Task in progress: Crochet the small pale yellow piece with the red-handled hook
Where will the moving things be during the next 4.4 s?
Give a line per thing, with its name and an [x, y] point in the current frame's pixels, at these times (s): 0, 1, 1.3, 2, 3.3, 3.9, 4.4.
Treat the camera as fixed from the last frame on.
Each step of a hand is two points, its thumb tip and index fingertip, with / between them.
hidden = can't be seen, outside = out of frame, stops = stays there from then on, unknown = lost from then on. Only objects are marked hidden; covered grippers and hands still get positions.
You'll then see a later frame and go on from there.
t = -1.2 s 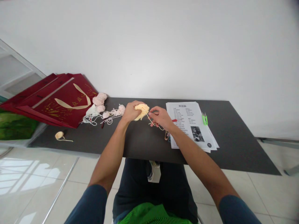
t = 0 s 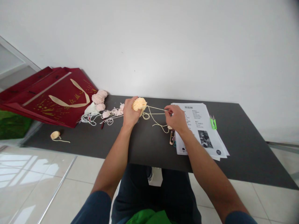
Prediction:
pale yellow yarn skein: [139, 105] [133, 103] [135, 104] [136, 105] [132, 108] [137, 119] [139, 130]
red-handled crochet hook: [170, 128] [170, 128] [170, 128] [170, 128] [156, 130] [154, 115] hidden
small pale yellow crochet piece: [169, 127] [169, 127] [169, 127] [169, 127] [151, 126] [158, 109] [154, 112]
left hand: [139, 108]/[138, 97] [133, 105]/[132, 97] [135, 106]/[134, 97] [134, 108]/[135, 99] [130, 108]/[132, 98] [137, 121]/[138, 116] [152, 111]/[154, 111]
right hand: [166, 111]/[164, 110] [177, 107]/[174, 105] [176, 105]/[177, 111] [174, 117]/[173, 118] [153, 133]/[150, 130] [153, 114]/[156, 106] unknown

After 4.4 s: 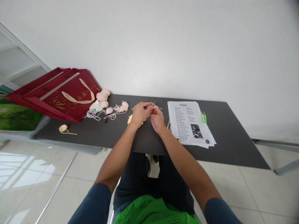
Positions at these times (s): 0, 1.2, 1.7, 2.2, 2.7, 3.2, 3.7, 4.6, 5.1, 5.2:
pale yellow yarn skein: [131, 119] [131, 119] [131, 119] [131, 119] [137, 122] [140, 115] [150, 114] [151, 114] [142, 105] [140, 106]
red-handled crochet hook: hidden [149, 112] [155, 109] [172, 110] [174, 113] [177, 116] [180, 118] stops
small pale yellow crochet piece: [152, 107] [146, 107] [151, 103] [168, 108] [171, 111] [173, 114] [175, 117] [175, 117] [175, 117] hidden
left hand: [151, 106]/[152, 106] [146, 103]/[146, 104] [151, 99]/[151, 100] [152, 104]/[155, 100] [140, 119]/[144, 112] [139, 109]/[139, 108] [146, 104]/[145, 109] [136, 116]/[137, 100] [141, 108]/[141, 101] [138, 108]/[138, 101]

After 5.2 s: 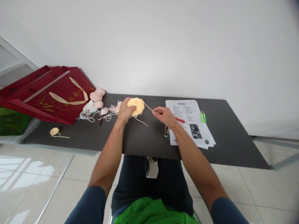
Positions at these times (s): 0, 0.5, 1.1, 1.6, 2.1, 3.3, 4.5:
pale yellow yarn skein: [136, 106] [135, 106] [133, 106] [133, 105] [139, 109] [134, 106] [120, 115]
left hand: [135, 108]/[134, 101] [133, 105]/[133, 103] [132, 105]/[131, 102] [133, 102]/[130, 102] [140, 109]/[138, 102] [132, 105]/[131, 104] [151, 113]/[153, 114]
right hand: [153, 111]/[153, 111] [160, 107]/[160, 101] [163, 102]/[164, 104] [160, 104]/[161, 109] [170, 99]/[169, 105] [171, 100]/[168, 103] [179, 121]/[177, 117]

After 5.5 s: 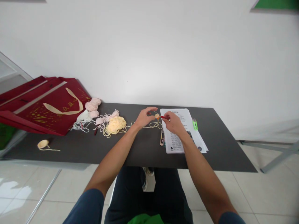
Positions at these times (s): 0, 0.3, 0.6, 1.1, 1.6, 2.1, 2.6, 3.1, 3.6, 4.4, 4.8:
red-handled crochet hook: [164, 117] [156, 112] [154, 115] [158, 111] [163, 112] [165, 112] [167, 111] [168, 111] [165, 112] [162, 113] [162, 112]
small pale yellow crochet piece: [157, 116] [151, 111] [148, 112] [151, 113] [154, 115] [156, 113] [160, 113] [161, 113] [157, 116] [156, 116] [154, 115]
left hand: [154, 117]/[158, 110] [153, 111]/[154, 110] [149, 109]/[150, 111] [151, 111]/[153, 113] [155, 115]/[155, 114] [152, 117]/[151, 111] [144, 114]/[144, 113] [141, 118]/[146, 109] [152, 117]/[150, 118] [148, 121]/[150, 117] [151, 120]/[154, 109]
right hand: [164, 119]/[164, 119] [155, 115]/[156, 114] [157, 112]/[154, 113] [154, 112]/[155, 110] [157, 112]/[158, 112] [157, 112]/[160, 111] [162, 111]/[164, 110] [163, 111]/[165, 110] [158, 113]/[160, 112] [157, 114]/[159, 113] [156, 113]/[157, 113]

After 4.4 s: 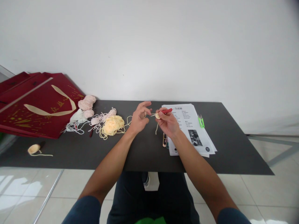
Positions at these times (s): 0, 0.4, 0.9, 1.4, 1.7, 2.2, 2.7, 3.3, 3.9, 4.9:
small pale yellow crochet piece: [157, 116] [155, 114] [150, 114] stops
left hand: [149, 120]/[151, 116] [152, 120]/[155, 107] [156, 114]/[152, 105] [154, 114]/[152, 109] [153, 114]/[151, 107] [153, 113]/[148, 103] stops
right hand: [159, 113]/[161, 111] [157, 111]/[159, 112] [155, 112]/[156, 112] [154, 112]/[155, 111] [156, 110]/[153, 111] [157, 111]/[157, 108] [159, 110]/[158, 110] [160, 108]/[159, 109] [158, 109]/[159, 111] [160, 110]/[162, 111]

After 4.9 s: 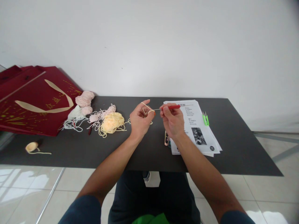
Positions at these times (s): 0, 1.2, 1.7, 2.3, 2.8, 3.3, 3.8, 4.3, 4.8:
red-handled crochet hook: [170, 107] [164, 121] [163, 122] [162, 123] [163, 118] [171, 111] [171, 112] [175, 109] [168, 109]
left hand: [154, 110]/[150, 101] [149, 108]/[144, 102] [149, 108]/[143, 101] [149, 107]/[143, 101] [151, 108]/[147, 99] [156, 111]/[152, 100] [152, 112]/[150, 101] [155, 114]/[154, 104] [153, 110]/[151, 107]
right hand: [163, 106]/[165, 108] [155, 120]/[156, 117] [156, 120]/[154, 118] [154, 119]/[154, 115] [155, 117]/[156, 113] [161, 111]/[166, 110] [162, 112]/[165, 111] [166, 109]/[171, 109] [164, 107]/[164, 108]

